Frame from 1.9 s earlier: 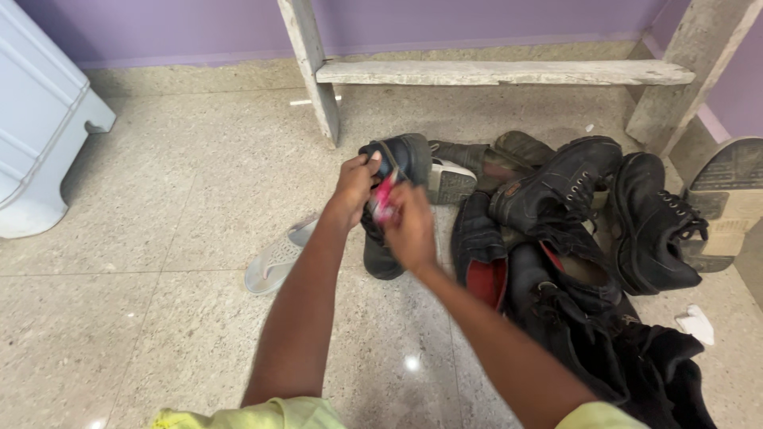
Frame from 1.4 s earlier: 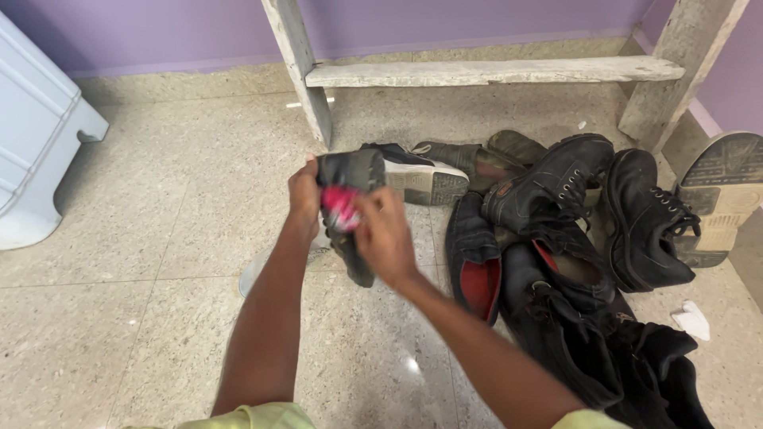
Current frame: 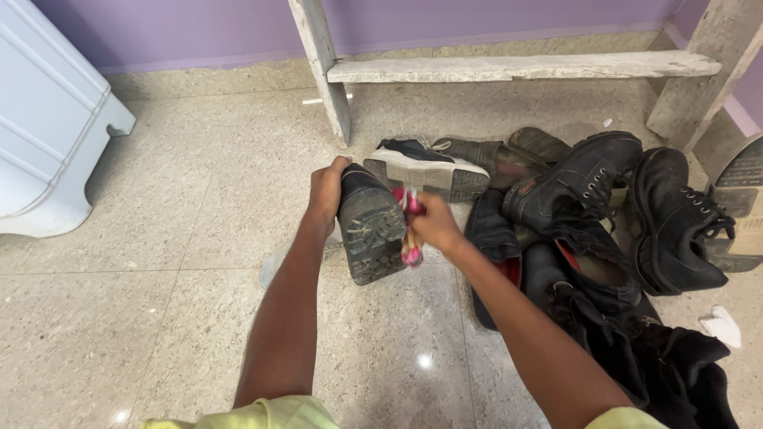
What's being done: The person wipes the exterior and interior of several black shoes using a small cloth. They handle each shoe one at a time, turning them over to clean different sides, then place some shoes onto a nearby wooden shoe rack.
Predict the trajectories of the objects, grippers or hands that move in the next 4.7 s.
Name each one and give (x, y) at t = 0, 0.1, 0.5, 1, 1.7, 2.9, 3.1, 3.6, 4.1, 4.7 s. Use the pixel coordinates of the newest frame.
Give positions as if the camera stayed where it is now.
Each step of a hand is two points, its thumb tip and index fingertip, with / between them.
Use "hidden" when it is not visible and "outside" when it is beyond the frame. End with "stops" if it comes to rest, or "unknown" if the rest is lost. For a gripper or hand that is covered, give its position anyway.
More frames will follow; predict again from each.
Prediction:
black lace-up shoe: (371, 224) (368, 224) (367, 225) (411, 221) (403, 231) (383, 223) (391, 225) (381, 223) (390, 239) (382, 258)
pink patterned cloth: (409, 224) (408, 225) (408, 222) (451, 189) (430, 198) (392, 209) (405, 207) (404, 206) (421, 218) (406, 256)
left hand: (346, 159)/(358, 175) (345, 160)/(357, 174) (338, 160)/(351, 175) (426, 176)/(421, 191) (406, 200)/(400, 199) (392, 175)/(387, 180) (399, 177)/(394, 181) (388, 181)/(386, 185) (398, 217)/(392, 222) (398, 290)/(388, 282)
right hand: (408, 215)/(400, 212) (409, 217)/(399, 212) (400, 222)/(398, 218) (444, 204)/(439, 193) (426, 203)/(424, 198) (389, 224)/(397, 207) (404, 209)/(405, 200) (401, 212)/(407, 186) (416, 217)/(418, 207) (412, 260)/(407, 249)

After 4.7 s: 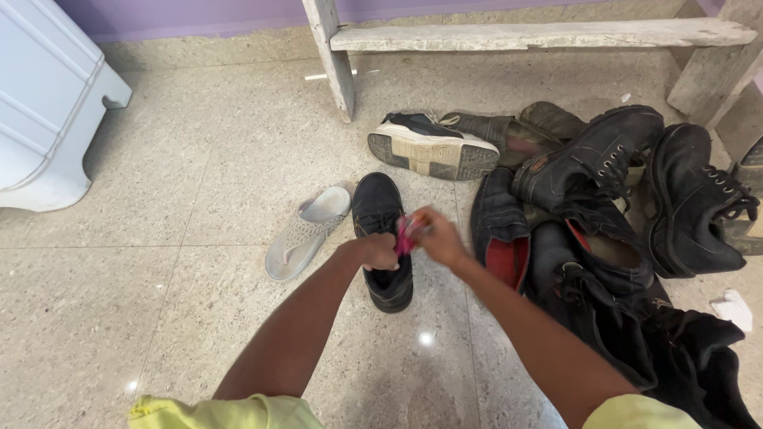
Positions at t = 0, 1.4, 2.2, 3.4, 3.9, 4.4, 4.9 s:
pink patterned cloth: (407, 234) (412, 235) (408, 248) (405, 258) (395, 265) (389, 257) (404, 284)
left hand: (398, 268)/(388, 260) (394, 258)/(389, 260) (387, 255)/(396, 253) (375, 243)/(373, 244) (364, 241)/(361, 225) (369, 256)/(366, 232) (378, 264)/(368, 262)
right hand: (413, 238)/(407, 227) (412, 248)/(416, 242) (410, 254)/(417, 249) (411, 264)/(410, 261) (408, 266)/(407, 262) (391, 269)/(397, 265) (386, 256)/(401, 287)

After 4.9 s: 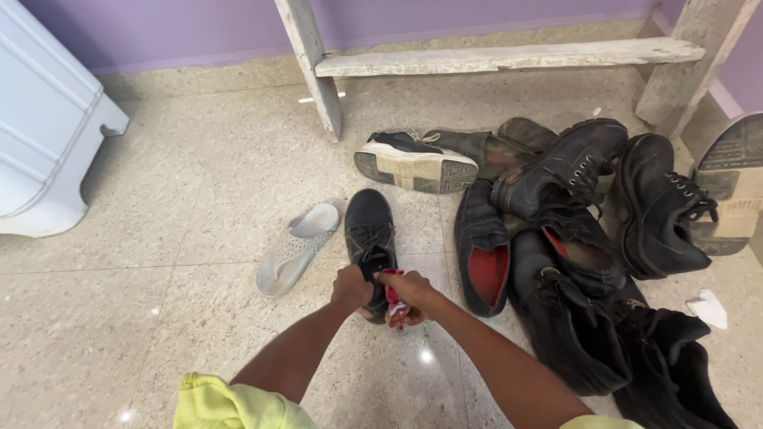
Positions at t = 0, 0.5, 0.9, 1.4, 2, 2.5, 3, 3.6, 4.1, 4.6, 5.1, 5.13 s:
black lace-up shoe: (371, 248) (377, 191) (356, 127) outside outside outside outside outside outside outside outside outside
pink patterned cloth: (396, 300) (393, 255) (381, 205) (344, 69) outside outside outside outside outside outside outside outside
left hand: (371, 281)/(362, 280) (363, 236)/(352, 224) (328, 167)/(328, 165) outside outside outside outside outside outside outside outside outside
right hand: (377, 273)/(393, 303) (385, 227)/(387, 249) (379, 169)/(387, 189) (340, 14)/(353, 51) outside outside outside outside outside outside outside outside

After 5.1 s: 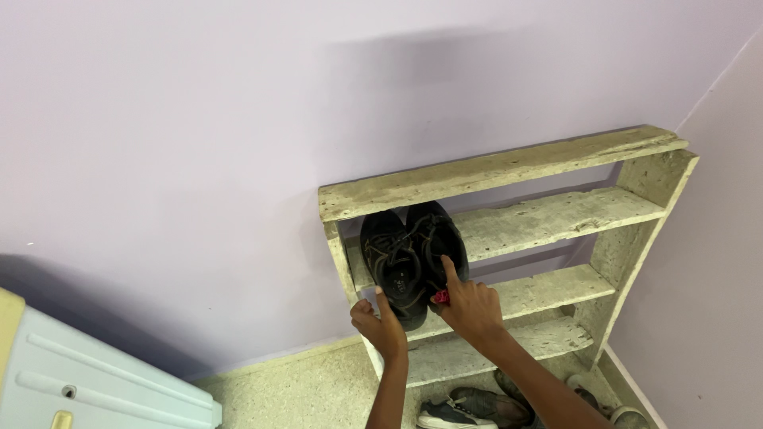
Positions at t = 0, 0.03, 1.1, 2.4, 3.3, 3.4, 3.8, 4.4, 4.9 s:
black lace-up shoe: (392, 267) (391, 267) (387, 269) (375, 264) (375, 264) (375, 264) (375, 264) (375, 264) hidden
pink patterned cloth: (440, 298) (440, 298) (423, 295) (458, 301) (559, 392) (574, 411) outside outside outside
left hand: (379, 292)/(367, 300) (380, 292)/(366, 299) (365, 281)/(367, 281) (432, 315)/(435, 276) (542, 396)/(543, 382) (556, 415)/(559, 399) outside/(573, 428) outside outside
right hand: (428, 307)/(451, 257) (431, 307)/(453, 257) (426, 293)/(427, 275) (453, 300)/(457, 277) (562, 393)/(536, 373) (584, 415)/(551, 391) outside/(574, 422) outside outside

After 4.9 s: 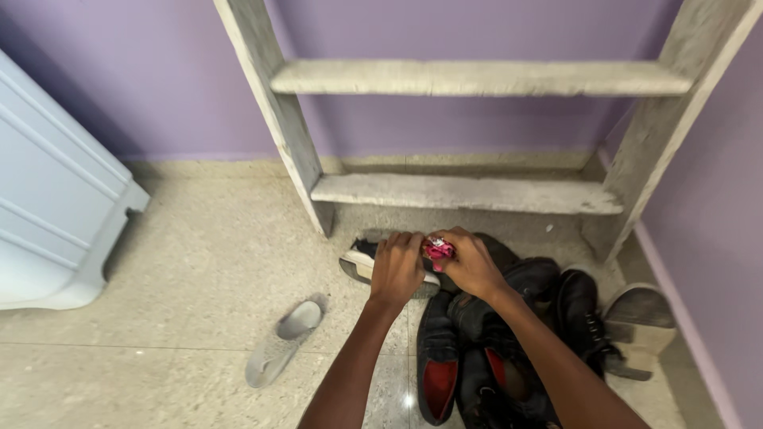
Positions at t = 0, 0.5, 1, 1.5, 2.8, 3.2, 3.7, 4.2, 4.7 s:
pink patterned cloth: (438, 250) (445, 269) (455, 288) (440, 310) (434, 343) (416, 333) (426, 335) (431, 328) (442, 318)
black loafer with red insole: (438, 355) (424, 328) (411, 339) (419, 339) (410, 346) stops
left hand: (416, 253)/(420, 241) (414, 320)/(407, 306) (389, 342)/(390, 320) (404, 335)/(398, 340) (413, 342)/(406, 339) (416, 339)/(413, 339) stops
right hand: (441, 258)/(429, 237) (443, 279)/(447, 264) (452, 295)/(450, 282) (435, 315)/(438, 294) (444, 353)/(431, 333) (424, 340)/(414, 328) (436, 342)/(422, 330) (445, 335)/(430, 324) (452, 327)/(440, 316)

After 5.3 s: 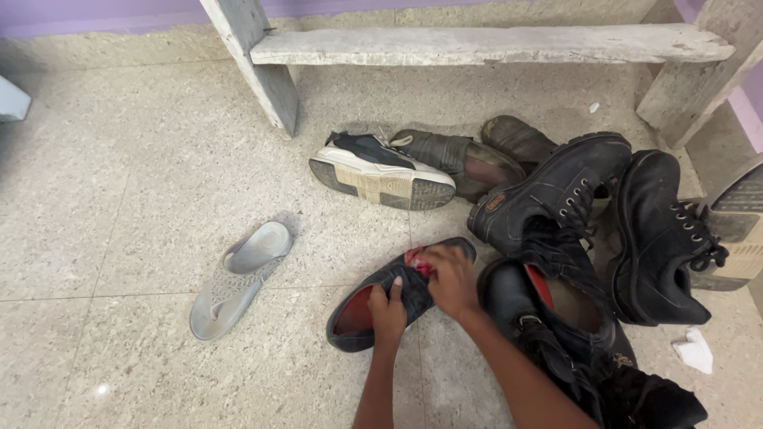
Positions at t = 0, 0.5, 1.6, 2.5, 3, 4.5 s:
black loafer with red insole: (399, 294) (397, 295) (376, 301) (389, 304) (386, 290) (384, 284)
left hand: (398, 279)/(393, 282) (397, 281)/(392, 281) (375, 287)/(372, 301) (387, 289)/(392, 291) (381, 277)/(390, 281) (392, 284)/(373, 281)
right hand: (433, 274)/(416, 258) (445, 280)/(424, 260) (416, 266)/(412, 250) (440, 273)/(419, 249) (435, 265)/(419, 247) (441, 279)/(425, 249)

